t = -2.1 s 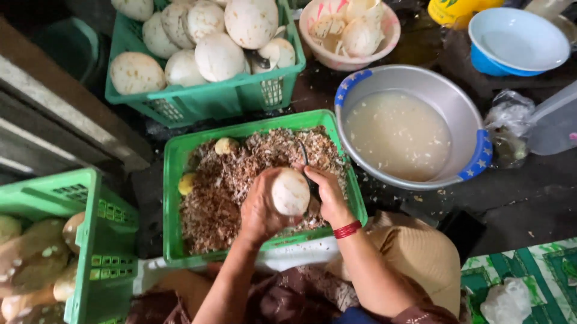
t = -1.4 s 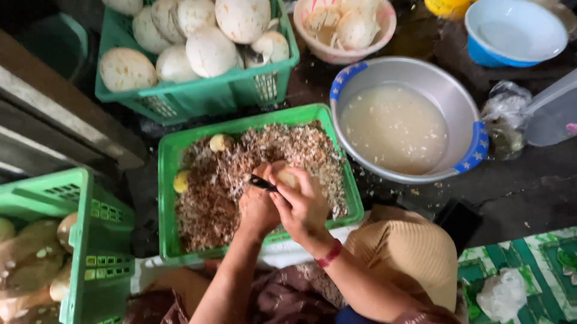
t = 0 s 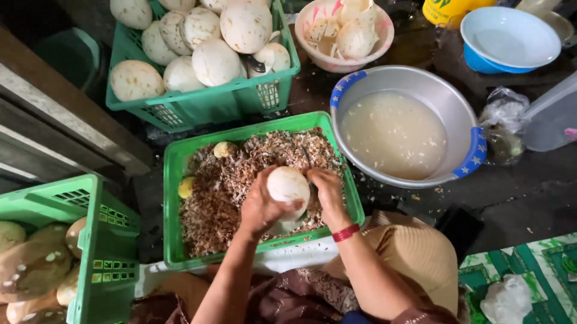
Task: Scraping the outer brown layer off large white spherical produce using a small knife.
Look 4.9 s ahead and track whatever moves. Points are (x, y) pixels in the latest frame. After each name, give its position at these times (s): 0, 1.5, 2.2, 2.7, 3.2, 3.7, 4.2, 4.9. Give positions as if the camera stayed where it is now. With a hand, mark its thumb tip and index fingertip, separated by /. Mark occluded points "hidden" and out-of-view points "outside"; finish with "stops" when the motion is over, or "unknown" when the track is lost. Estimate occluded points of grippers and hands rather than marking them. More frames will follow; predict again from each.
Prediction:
small black-handled knife: (308, 167) (276, 189) (262, 193) (299, 171) (302, 172) (305, 173) (298, 169) (328, 166)
white peeled coconut: (288, 188) (281, 201) (280, 187) (288, 203) (289, 192) (283, 197) (280, 199) (283, 176)
left hand: (308, 205)/(278, 166) (294, 219)/(275, 178) (264, 199)/(277, 179) (293, 226)/(287, 178) (300, 217)/(282, 170) (308, 220)/(261, 176) (297, 221)/(256, 171) (301, 188)/(270, 150)
right hand: (309, 173)/(306, 171) (277, 199)/(276, 191) (270, 196)/(271, 192) (298, 177)/(295, 175) (296, 172)/(294, 175) (303, 178)/(299, 178) (299, 179)/(297, 178) (320, 160)/(316, 157)

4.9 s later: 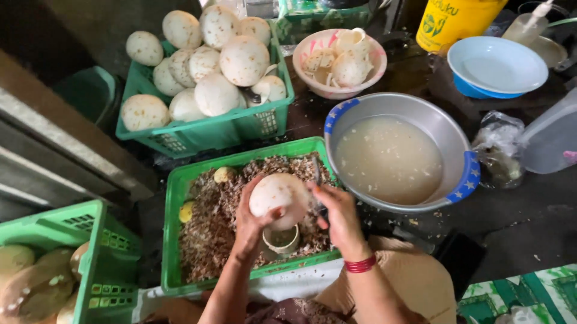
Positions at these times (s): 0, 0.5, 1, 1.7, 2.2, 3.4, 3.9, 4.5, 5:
small black-handled knife: (319, 191) (398, 176) (422, 176) (409, 180) (416, 178) (410, 181) (411, 184) (435, 184) (345, 186)
white peeled coconut: (279, 200) (375, 157) (369, 161) (383, 146) (376, 134) (178, 61) stops
white coconut with brown flecks: (206, 63) (206, 63) (206, 63) (206, 63) (206, 63) (206, 63) (206, 59) (218, 97) (314, 221)
left hand: (293, 211)/(265, 175) (385, 169)/(375, 138) (354, 141)/(350, 132) (382, 161)/(384, 135) (392, 134)/(365, 119) (210, 83)/(189, 71) (215, 73)/(201, 43) (234, 116)/(201, 82) (321, 250)/(307, 197)
right hand: (311, 185)/(308, 181) (400, 162)/(396, 161) (430, 162)/(426, 156) (418, 166)/(415, 161) (420, 165)/(420, 161) (412, 172)/(413, 164) (414, 174)/(411, 166) (437, 172)/(436, 166) (330, 199)/(326, 189)

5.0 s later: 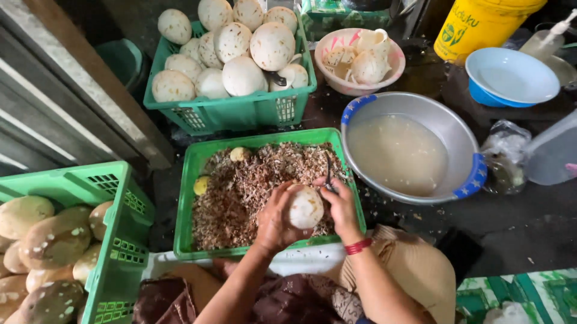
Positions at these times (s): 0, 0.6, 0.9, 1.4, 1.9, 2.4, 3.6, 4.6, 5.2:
small black-handled knife: (328, 178) (303, 209) (280, 220) (282, 217) (284, 214) (255, 219) (275, 196) (283, 195) (249, 218)
white coconut with brown flecks: (304, 207) (280, 231) (274, 236) (273, 239) (275, 239) (272, 233) (273, 222) (270, 224) (269, 219)
left hand: (310, 231)/(299, 187) (285, 256)/(269, 209) (281, 254)/(265, 220) (283, 258)/(264, 221) (279, 251)/(266, 216) (276, 251)/(265, 219) (281, 245)/(260, 204) (285, 250)/(267, 207) (280, 239)/(267, 203)
right hand: (317, 188)/(314, 181) (296, 217)/(294, 212) (279, 229)/(278, 227) (273, 221)/(275, 227) (269, 219)/(271, 226) (268, 222)/(272, 228) (277, 203)/(271, 201) (277, 202)/(275, 202) (260, 217)/(263, 218)

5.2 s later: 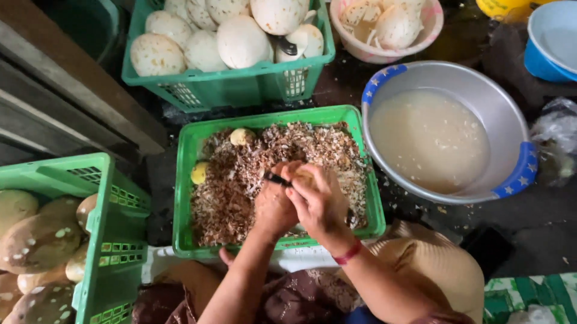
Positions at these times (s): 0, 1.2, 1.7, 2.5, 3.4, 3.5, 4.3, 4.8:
small black-handled knife: (279, 181) (313, 162) (285, 177) (307, 160) (318, 163) (309, 158) (295, 171) (308, 169)
white coconut with brown flecks: (302, 183) (301, 185) (299, 173) (291, 183) (286, 180) (291, 180) (292, 189) (293, 180)
left hand: (312, 205)/(302, 162) (314, 204)/(296, 158) (306, 201)/(288, 159) (309, 209)/(281, 156) (310, 205)/(276, 154) (307, 208)/(281, 157) (303, 213)/(290, 165) (308, 202)/(290, 157)
right hand: (293, 181)/(296, 183) (311, 171)/(309, 165) (293, 181)/(295, 188) (302, 166)/(300, 161) (315, 158)/(310, 156) (312, 161)/(308, 158) (299, 173)/(298, 179) (299, 172)/(298, 170)

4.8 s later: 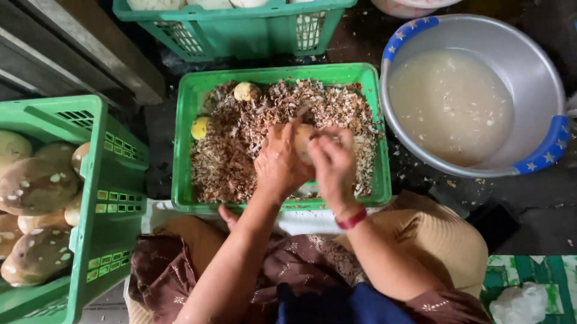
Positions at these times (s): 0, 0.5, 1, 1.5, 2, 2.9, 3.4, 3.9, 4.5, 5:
small black-handled knife: (321, 133) (335, 132) (300, 134) hidden hidden (341, 143) (340, 125) (338, 104) (347, 120) (340, 106)
white coconut with brown flecks: (304, 144) (316, 152) (308, 145) (314, 152) (318, 153) (320, 150) (315, 147) (323, 142) (326, 142) (327, 146)
left hand: (318, 168)/(302, 119) (320, 177)/(311, 126) (310, 170)/(301, 125) (314, 169)/(304, 126) (317, 178)/(307, 129) (314, 171)/(310, 125) (326, 163)/(313, 124) (331, 166)/(317, 122) (332, 157)/(322, 123) (332, 172)/(325, 126)
right hand: (312, 135)/(311, 134) (323, 133)/(325, 135) (310, 141)/(311, 144) (320, 130)/(320, 132) (327, 132)/(329, 127) (337, 126)/(332, 126) (316, 126)/(320, 132) (331, 115)/(337, 123) (338, 137)/(338, 133) (328, 123)/(331, 130)

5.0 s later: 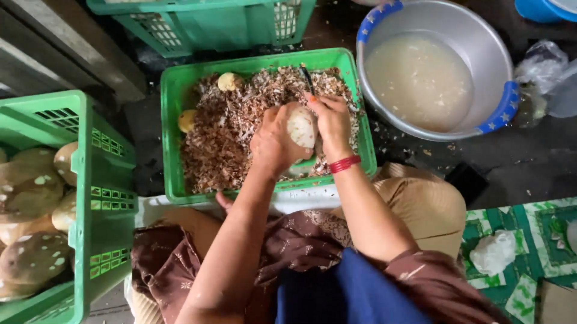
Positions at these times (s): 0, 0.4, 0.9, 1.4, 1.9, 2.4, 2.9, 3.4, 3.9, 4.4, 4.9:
small black-handled knife: (309, 86) (311, 99) (310, 95) (309, 90) (285, 98) (295, 86) (309, 104) (262, 125) (303, 106) (310, 124) (315, 139)
white coconut with brown flecks: (300, 127) (295, 127) (292, 127) (294, 126) (284, 119) (290, 127) (292, 134) (290, 122) (289, 140) (288, 133) (292, 137)
left hand: (308, 151)/(297, 108) (305, 150)/(291, 106) (303, 150)/(286, 105) (299, 151)/(287, 107) (295, 145)/(285, 98) (298, 150)/(281, 103) (295, 163)/(286, 105) (277, 126)/(273, 109) (302, 162)/(279, 115) (299, 157)/(277, 112) (300, 169)/(282, 117)
right hand: (300, 103)/(303, 110) (305, 109)/(305, 111) (299, 111)/(299, 110) (299, 103)/(300, 103) (292, 119)/(295, 108) (289, 102)/(295, 107) (305, 117)/(303, 117) (278, 126)/(281, 128) (296, 119)/(293, 122) (299, 127)/(298, 130) (313, 120)/(309, 126)

